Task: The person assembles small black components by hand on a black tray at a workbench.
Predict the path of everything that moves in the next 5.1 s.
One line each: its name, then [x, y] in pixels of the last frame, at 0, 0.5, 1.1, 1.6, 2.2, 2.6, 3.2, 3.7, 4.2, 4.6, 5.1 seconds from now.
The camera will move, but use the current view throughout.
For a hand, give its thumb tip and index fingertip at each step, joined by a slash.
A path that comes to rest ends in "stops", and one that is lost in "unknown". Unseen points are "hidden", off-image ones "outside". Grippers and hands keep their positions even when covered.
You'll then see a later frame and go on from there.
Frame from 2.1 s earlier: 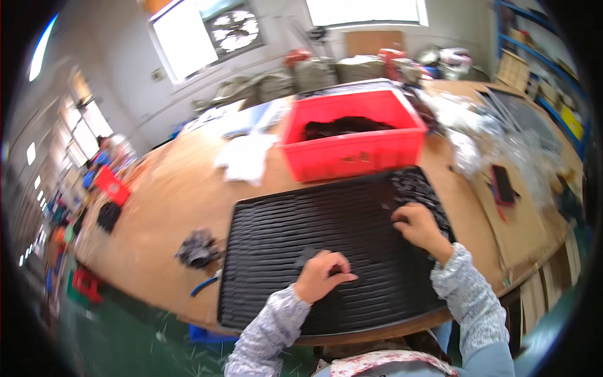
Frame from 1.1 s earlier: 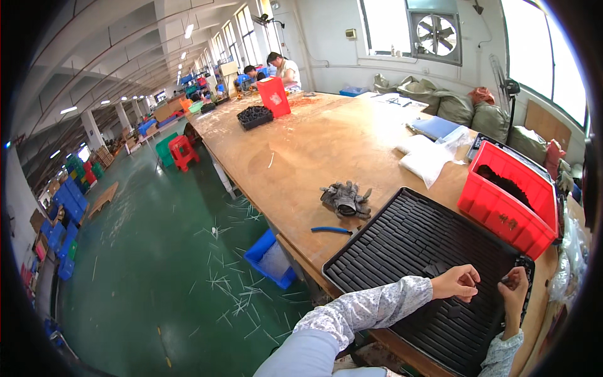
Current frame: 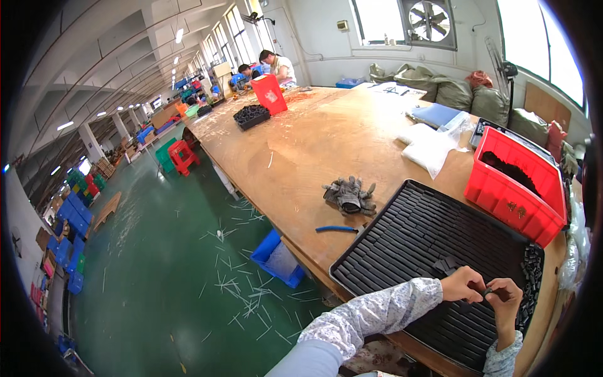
small black sleeve: [484, 293] [485, 293] [508, 288] hidden hidden hidden hidden hidden hidden hidden hidden
small black sleeve: hidden hidden [456, 300] [460, 296] [470, 292] [474, 295] [511, 283] hidden hidden hidden hidden
small black sleeve: hidden hidden hidden hidden hidden hidden [451, 281] [455, 281] [463, 284] [475, 289] [478, 289]
left hand: [477, 299]/[480, 294] [480, 297]/[480, 296] [458, 313]/[464, 300] [462, 305]/[467, 298] [469, 294]/[472, 289] [465, 301]/[469, 296] [456, 293]/[459, 276] [459, 286]/[462, 279] [459, 281]/[464, 280] [465, 294]/[465, 289] [465, 295]/[478, 285]
right hand: [487, 295]/[493, 290] [480, 301]/[485, 291] [507, 287]/[508, 287] [513, 298]/[514, 289] [492, 293]/[499, 288] [483, 293]/[485, 291] [516, 278]/[517, 277] [518, 291]/[521, 287] [488, 295]/[491, 289] [484, 293]/[489, 286] [481, 296]/[484, 289]

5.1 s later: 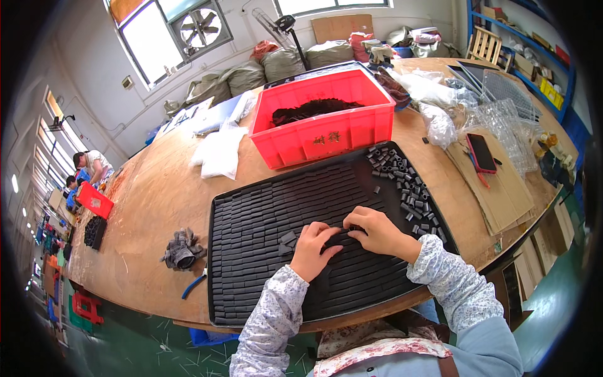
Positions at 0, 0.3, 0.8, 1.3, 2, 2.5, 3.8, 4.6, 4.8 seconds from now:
small black sleeve: hidden hidden [325, 239] [319, 236] [336, 236] [338, 239] hidden hidden hidden
small black sleeve: hidden hidden hidden hidden hidden hidden hidden [292, 221] [304, 217]
left hand: [337, 245]/[339, 230] [335, 245]/[335, 233] [331, 245]/[326, 231] [323, 240]/[319, 239] [333, 239]/[335, 227] [335, 247]/[337, 236] [328, 280]/[308, 240] [301, 225]/[290, 212] [310, 226]/[304, 214]
right hand: [352, 234]/[349, 227] [373, 197]/[361, 190] [371, 202]/[364, 197] [350, 226]/[350, 219] [344, 234]/[342, 231] [344, 229]/[343, 226] [379, 195]/[379, 188] [374, 205]/[371, 198] [351, 223]/[349, 211]

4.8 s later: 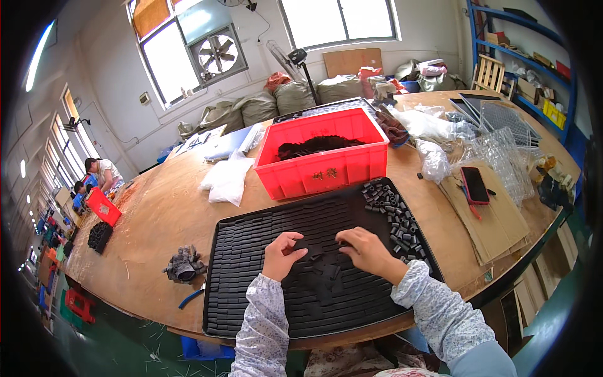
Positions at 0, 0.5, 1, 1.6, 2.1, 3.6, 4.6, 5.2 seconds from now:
small black sleeve: [300, 244] [322, 255] [327, 262] [328, 260] [370, 218] hidden hidden hidden
small black sleeve: hidden hidden hidden hidden [322, 267] [335, 260] [337, 255] [348, 231]
left hand: [305, 252]/[300, 241] [319, 254]/[314, 253] [328, 270]/[327, 264] [328, 265]/[328, 260] [333, 273]/[326, 261] [335, 262]/[334, 264] [341, 261]/[340, 257] [342, 257]/[340, 248]
right hand: [342, 251]/[340, 240] [332, 234]/[335, 229] [333, 248]/[333, 246] [332, 256]/[331, 253] [368, 217]/[366, 215] [339, 251]/[342, 245] [336, 247]/[341, 244] [354, 226]/[355, 225]

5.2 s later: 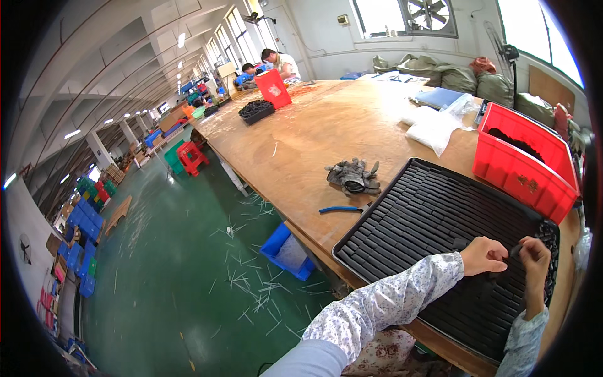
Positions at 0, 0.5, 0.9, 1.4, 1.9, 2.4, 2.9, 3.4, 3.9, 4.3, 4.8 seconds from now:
small black sleeve: [515, 251] [531, 247] hidden hidden hidden hidden hidden hidden hidden hidden hidden
small black sleeve: hidden [493, 267] [492, 262] [489, 266] [494, 260] [531, 236] hidden hidden hidden hidden hidden
small black sleeve: hidden hidden hidden hidden hidden [485, 263] [483, 259] [489, 252] [486, 265] [492, 261] [530, 231]
left hand: [499, 271]/[501, 262] [493, 272]/[497, 263] [494, 268]/[492, 264] [487, 274]/[491, 266] [489, 267]/[490, 264] [487, 271]/[494, 257] [487, 258]/[487, 255] [489, 256]/[487, 252] [484, 270]/[484, 267] [487, 268]/[487, 266] [486, 250]/[491, 234]
right hand: [522, 250]/[524, 249] [532, 251]/[530, 244] [533, 260]/[530, 238] [529, 248]/[533, 235] [499, 267]/[504, 260] [528, 235]/[530, 232] [539, 252]/[541, 245] [533, 263]/[537, 248] [513, 249]/[516, 245] [498, 260]/[501, 258] [534, 231]/[536, 231]

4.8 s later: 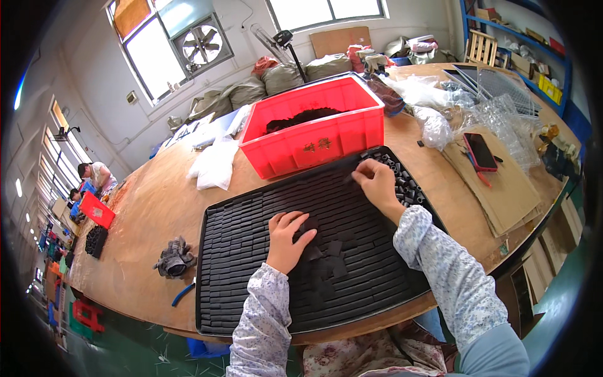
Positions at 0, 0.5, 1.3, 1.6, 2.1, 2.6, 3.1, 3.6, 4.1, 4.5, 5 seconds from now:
small black sleeve: [304, 228] [302, 235] [316, 246] [324, 239] [321, 241] [322, 242] [323, 240] [324, 224] [357, 168] hidden hidden
left hand: [313, 232]/[307, 217] [304, 237]/[303, 230] [319, 249]/[316, 245] [324, 246]/[320, 237] [320, 244]/[318, 236] [321, 249]/[322, 242] [321, 244]/[325, 238] [319, 233]/[326, 228] [340, 254]/[334, 240] [333, 247]/[322, 246] [328, 248]/[322, 246]
right hand: [354, 174]/[357, 173] [370, 178]/[366, 169] [325, 221]/[327, 218] [325, 225]/[324, 224] [327, 244]/[316, 241] [322, 228]/[326, 227] [326, 231]/[326, 227] [331, 222]/[329, 218] [359, 171]/[353, 169] [376, 188]/[369, 179] [342, 211]/[337, 204]

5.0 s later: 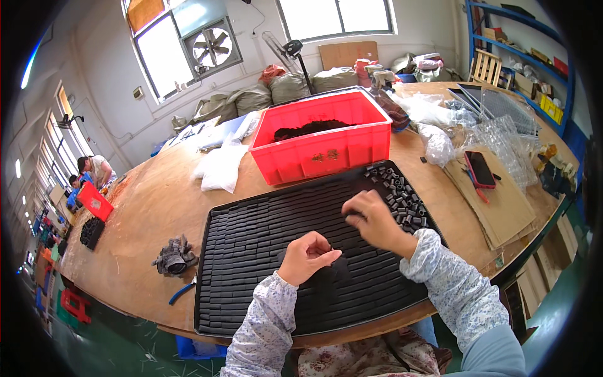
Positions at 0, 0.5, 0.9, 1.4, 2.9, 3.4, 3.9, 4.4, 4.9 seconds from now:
small black sleeve: hidden hidden hidden hidden [310, 243] [319, 239] [332, 242] [339, 235] hidden
left hand: [336, 253]/[330, 251] [334, 254]/[332, 246] [328, 249]/[328, 245] [332, 255]/[332, 250] [318, 243]/[314, 239] [324, 245]/[319, 234] [337, 247]/[333, 242] [341, 245]/[341, 238] [347, 247]/[339, 236]
right hand: [350, 218]/[347, 212] [335, 240]/[337, 240] [334, 248]/[326, 243] [336, 240]/[337, 238] [380, 187]/[376, 184] [382, 196]/[376, 182] [336, 243]/[341, 234] [344, 240]/[345, 235] [375, 161]/[375, 161]

